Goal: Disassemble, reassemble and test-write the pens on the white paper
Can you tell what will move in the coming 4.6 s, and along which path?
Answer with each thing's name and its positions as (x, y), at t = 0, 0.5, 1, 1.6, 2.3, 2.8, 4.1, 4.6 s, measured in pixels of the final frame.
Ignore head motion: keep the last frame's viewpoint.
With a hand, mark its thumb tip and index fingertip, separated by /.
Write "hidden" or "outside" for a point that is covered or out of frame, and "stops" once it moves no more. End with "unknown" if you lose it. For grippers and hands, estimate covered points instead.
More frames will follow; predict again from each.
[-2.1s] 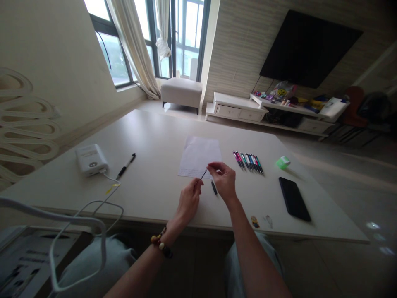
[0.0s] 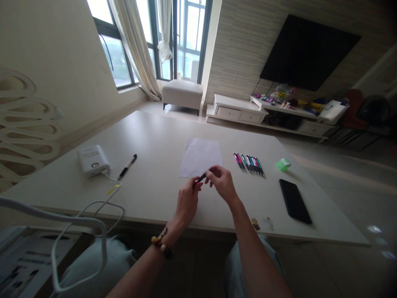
pink pen barrel with refill: (197, 182) (198, 180) (198, 181) (196, 179) (195, 178) (196, 178) (219, 167) (241, 166)
black grip section of pink pen: (203, 177) (203, 179) (204, 179) (202, 176) (202, 176) (202, 176) (236, 162) (232, 170)
left hand: (200, 183)/(201, 178) (198, 184)/(200, 179) (198, 183)/(200, 180) (197, 182)/(198, 180) (196, 181)/(198, 179) (197, 181)/(198, 178) (208, 174)/(213, 176) (224, 189)/(226, 180)
right hand: (207, 171)/(207, 174) (207, 173)/(210, 188) (207, 171)/(210, 185) (207, 171)/(208, 182) (206, 170)/(210, 184) (206, 171)/(209, 184) (227, 160)/(223, 161) (247, 156)/(244, 163)

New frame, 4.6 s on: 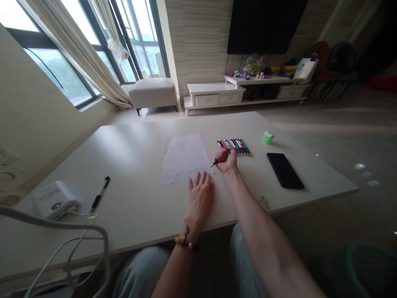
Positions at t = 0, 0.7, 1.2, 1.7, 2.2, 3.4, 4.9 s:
pink pen barrel with refill: (225, 155) (224, 152) (223, 154) (225, 154) hidden (216, 147) (215, 145)
black grip section of pink pen: (215, 163) (210, 161) (210, 163) (211, 163) hidden hidden (219, 152)
white pen barrel with black clip: (104, 185) (104, 185) (104, 185) (104, 185) (104, 185) (105, 186) (191, 198)
black grip section of white pen: (96, 204) (96, 204) (96, 204) (96, 204) (96, 204) hidden (200, 197)
left hand: (212, 185)/(212, 175) (212, 183)/(213, 174) (212, 183)/(213, 175) (212, 184)/(213, 175) (212, 183)/(213, 175) (110, 191)/(103, 184) (185, 203)/(192, 193)
right hand: (228, 143)/(226, 151) (211, 154)/(209, 158) (213, 158)/(210, 163) (214, 157)/(211, 161) unknown

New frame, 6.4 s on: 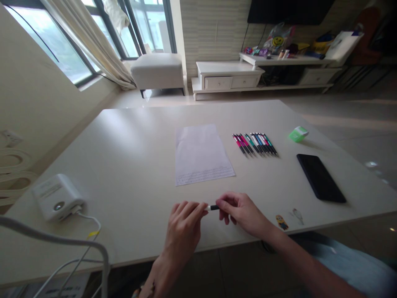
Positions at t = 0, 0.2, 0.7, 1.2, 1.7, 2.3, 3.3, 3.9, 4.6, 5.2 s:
white pen barrel with black clip: (206, 209) (205, 209) (207, 209) (206, 208) (207, 210) (210, 214) (215, 216) (217, 214) (218, 212) (216, 215)
black grip section of white pen: (215, 207) (215, 208) (216, 209) (219, 204) (220, 204) (225, 201) (225, 194) (227, 198) (230, 195) (242, 181)
left hand: (204, 211)/(210, 206) (203, 213)/(209, 208) (203, 214)/(209, 208) (204, 213)/(209, 208) (206, 215)/(211, 208) (212, 216)/(215, 213) (220, 211)/(224, 222) stops
right hand: (215, 205)/(216, 207) (215, 206)/(216, 208) (215, 207)/(215, 209) (217, 205)/(218, 207) (218, 205)/(220, 202) (222, 203)/(223, 187) (221, 204)/(221, 195) (223, 206)/(223, 195) (226, 202)/(224, 186) (237, 183)/(238, 173)

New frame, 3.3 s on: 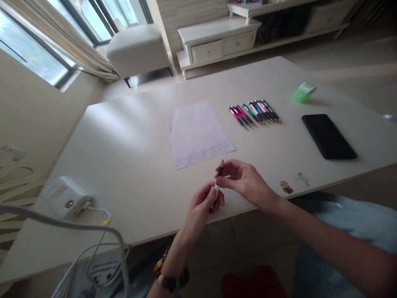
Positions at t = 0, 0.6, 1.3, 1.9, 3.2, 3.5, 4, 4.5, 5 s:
white pen barrel with black clip: (215, 192) (218, 189) (218, 188) (217, 191) (212, 188) (212, 187) (213, 188) (204, 188) (202, 180)
black grip section of white pen: (221, 170) (223, 173) (226, 169) (238, 154) (228, 170) stops
thin ink refill of white pen: hidden (221, 183) (222, 180) (224, 177) (216, 174) (215, 173) (215, 174) (227, 165) (226, 176)
left hand: (218, 187)/(225, 195) (220, 187)/(226, 193) (219, 187)/(225, 193) (218, 188)/(224, 195) (213, 185)/(219, 192) (213, 184)/(218, 190) (217, 186)/(222, 197) (206, 180)/(207, 174) (205, 175)/(202, 183)
right hand: (217, 180)/(218, 171) (220, 181)/(220, 171) (222, 177)/(220, 161) (233, 157)/(234, 146) (236, 167)/(239, 171) (233, 166)/(236, 169) (215, 183)/(214, 184) (225, 164)/(225, 164) (225, 163)/(225, 164)

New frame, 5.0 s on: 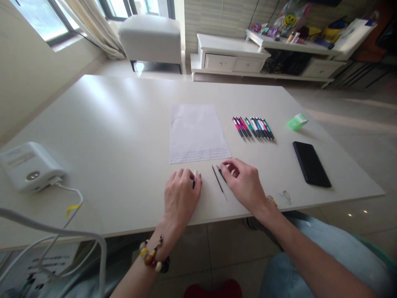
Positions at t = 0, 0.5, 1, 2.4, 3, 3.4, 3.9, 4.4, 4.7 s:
white pen barrel with black clip: (195, 180) (196, 182) (196, 182) (201, 189) (200, 194) (204, 190) (195, 191) (199, 191) (200, 192)
thin ink refill of white pen: (218, 181) (218, 181) (218, 181) (232, 159) (211, 176) (212, 183) (205, 182) (209, 182) (210, 185)
left hand: (199, 175)/(195, 182) (212, 247)/(205, 270) (221, 256)/(213, 278) (202, 192)/(202, 189) (202, 196)/(203, 192) (202, 196)/(206, 190) (199, 192)/(202, 190) (200, 196)/(205, 193) (202, 196)/(205, 198)
right hand: (223, 167)/(222, 168) (207, 276)/(212, 286) unknown

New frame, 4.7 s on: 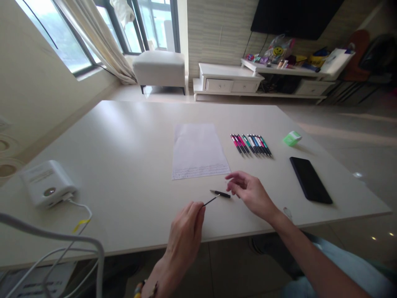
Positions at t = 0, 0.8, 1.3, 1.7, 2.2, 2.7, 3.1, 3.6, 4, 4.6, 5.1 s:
black grip section of white pen: (222, 195) (222, 195) (222, 195) (222, 195) (232, 180) (222, 193) (215, 205) (213, 212) (213, 208) stops
small metal pen spring: (228, 189) (223, 193) (219, 196) (218, 198) (215, 196) hidden hidden hidden hidden hidden hidden
left hand: (203, 211)/(206, 214) (204, 212)/(207, 216) (203, 212)/(207, 216) (203, 212)/(207, 215) (202, 211)/(205, 215) (204, 209)/(206, 210) (209, 214)/(209, 209) (208, 215)/(211, 205) (208, 212)/(209, 203) stops
right hand: (228, 184)/(225, 182) (223, 193)/(223, 191) (219, 196)/(219, 195) (220, 197)/(220, 193) (232, 181)/(230, 174) (219, 197)/(220, 191) (213, 208)/(212, 205) (215, 206)/(226, 227) (220, 203)/(230, 221) (220, 202)/(229, 220) (219, 206)/(227, 225)

